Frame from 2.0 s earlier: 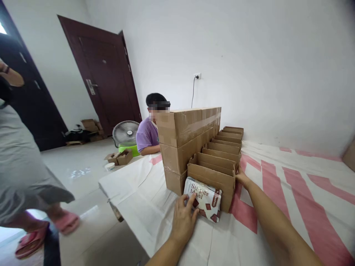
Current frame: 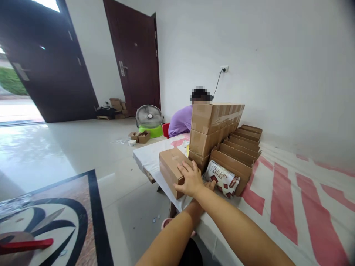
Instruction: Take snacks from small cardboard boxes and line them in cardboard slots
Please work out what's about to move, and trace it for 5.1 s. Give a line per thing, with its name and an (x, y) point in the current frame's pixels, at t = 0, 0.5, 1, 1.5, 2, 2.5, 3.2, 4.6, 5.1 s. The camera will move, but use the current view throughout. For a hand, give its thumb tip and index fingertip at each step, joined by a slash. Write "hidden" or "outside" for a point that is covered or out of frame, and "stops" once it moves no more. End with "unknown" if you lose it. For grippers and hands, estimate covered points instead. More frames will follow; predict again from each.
small taped cardboard box: (175, 170) (209, 203) (254, 240) (255, 240) (263, 248) (266, 257) (267, 258) (269, 256) (272, 255)
green utility knife: hidden hidden outside outside outside (250, 202) (247, 205) (303, 242) outside
left hand: (222, 189)/(220, 183) outside (233, 206)/(235, 203) (227, 205)/(230, 202) (231, 207)/(235, 204) (232, 208)/(229, 191) (233, 209)/(232, 201) (235, 210)/(235, 203) (236, 209)/(235, 203)
right hand: (173, 188)/(177, 165) (231, 241)/(221, 203) outside/(272, 243) outside/(295, 237) outside (259, 208)/(242, 195) (260, 213)/(243, 202) (303, 247)/(277, 230) outside

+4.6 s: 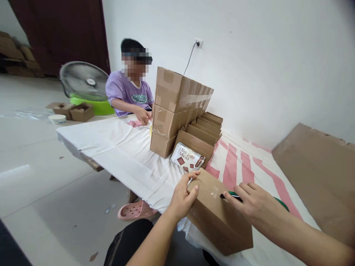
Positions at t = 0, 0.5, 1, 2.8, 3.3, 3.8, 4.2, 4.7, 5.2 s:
small taped cardboard box: (219, 213) (219, 212) (219, 212) (216, 211) (217, 213) (216, 215) (215, 215) (220, 215) (230, 225)
colorful cartoon snack bag: hidden hidden hidden hidden hidden (230, 214) (230, 214) (230, 214) (237, 222)
green utility knife: (244, 198) (272, 218) (262, 238) (295, 260) stops
left hand: (197, 185)/(197, 179) (197, 184)/(197, 179) (197, 185)/(197, 179) (198, 185)/(196, 179) (198, 185)/(197, 176) (193, 196)/(191, 197) (195, 200)/(189, 200) (196, 199)/(194, 198) (200, 200)/(200, 202)
right hand: (241, 201)/(227, 194) (280, 222)/(258, 215) (268, 236)/(251, 226) unknown

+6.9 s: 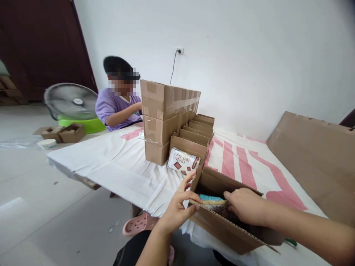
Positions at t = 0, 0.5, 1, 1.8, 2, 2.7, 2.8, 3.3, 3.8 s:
small taped cardboard box: (230, 216) (227, 222) (234, 226) (260, 202) (260, 202) (260, 202) (260, 202) (237, 215) (207, 196)
colorful cartoon snack bag: (217, 205) (219, 197) (232, 190) (219, 130) (208, 124) (234, 128) (255, 136) (249, 174) (239, 241)
left hand: (200, 206)/(202, 205) (194, 203)/(196, 202) (194, 202)/(198, 194) (209, 129)/(203, 125) (198, 122)/(196, 121) (203, 132)/(197, 126) (195, 141)/(192, 136) (182, 223)/(186, 175) (174, 205)/(176, 188)
right hand: (233, 208)/(229, 205) (237, 185)/(239, 192) (243, 173)/(246, 181) (225, 122)/(227, 127) (221, 122)/(223, 125) (233, 131)/(233, 128) (253, 138)/(253, 135) unknown

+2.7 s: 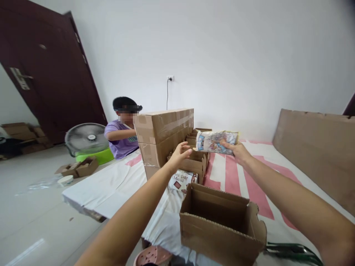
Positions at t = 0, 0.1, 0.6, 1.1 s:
small taped cardboard box: (219, 224) (219, 224) (221, 235) (192, 217)
colorful cartoon snack bag: (217, 142) (236, 146) (230, 188) (221, 254)
left hand: (192, 149)/(188, 143) (185, 160)/(184, 154) (179, 250)/(185, 194) (171, 231)/(175, 210)
right hand: (221, 143)/(223, 139) (241, 147)/(242, 143) unknown

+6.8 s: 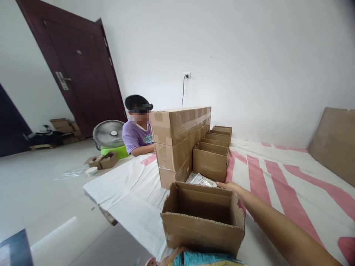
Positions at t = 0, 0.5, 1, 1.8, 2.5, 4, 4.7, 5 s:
small taped cardboard box: (202, 220) (202, 220) (203, 219) (185, 213) (212, 187) (210, 177) stops
white Super Meal snack packet: (202, 181) (203, 178) (208, 173) (208, 173) hidden hidden hidden hidden
colorful cartoon snack bag: hidden hidden hidden outside outside outside (213, 254) (210, 207)
right hand: (218, 181)/(221, 186) (214, 178)/(216, 177) (228, 186)/(227, 178) (212, 247)/(215, 191) (227, 201)/(231, 175) (220, 192)/(227, 173) (227, 214)/(228, 199) (230, 212)/(230, 201)

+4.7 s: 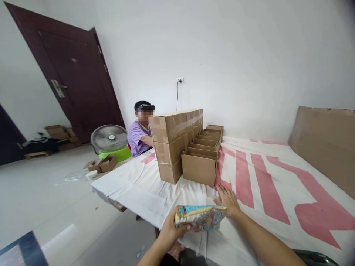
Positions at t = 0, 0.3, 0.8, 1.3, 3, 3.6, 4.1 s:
colorful cartoon snack bag: (201, 217) (199, 188) (198, 184) stops
left hand: (191, 225)/(188, 212) (189, 191)/(191, 185) (191, 184)/(187, 180) (191, 184)/(188, 179) (189, 181)/(187, 179) (186, 187)/(188, 180) (186, 187)/(187, 179)
right hand: (215, 196)/(217, 186) (218, 194)/(218, 187) (217, 194)/(219, 186) (214, 202)/(214, 188) (207, 178)/(210, 162) (207, 173)/(213, 159) (217, 177)/(215, 172)

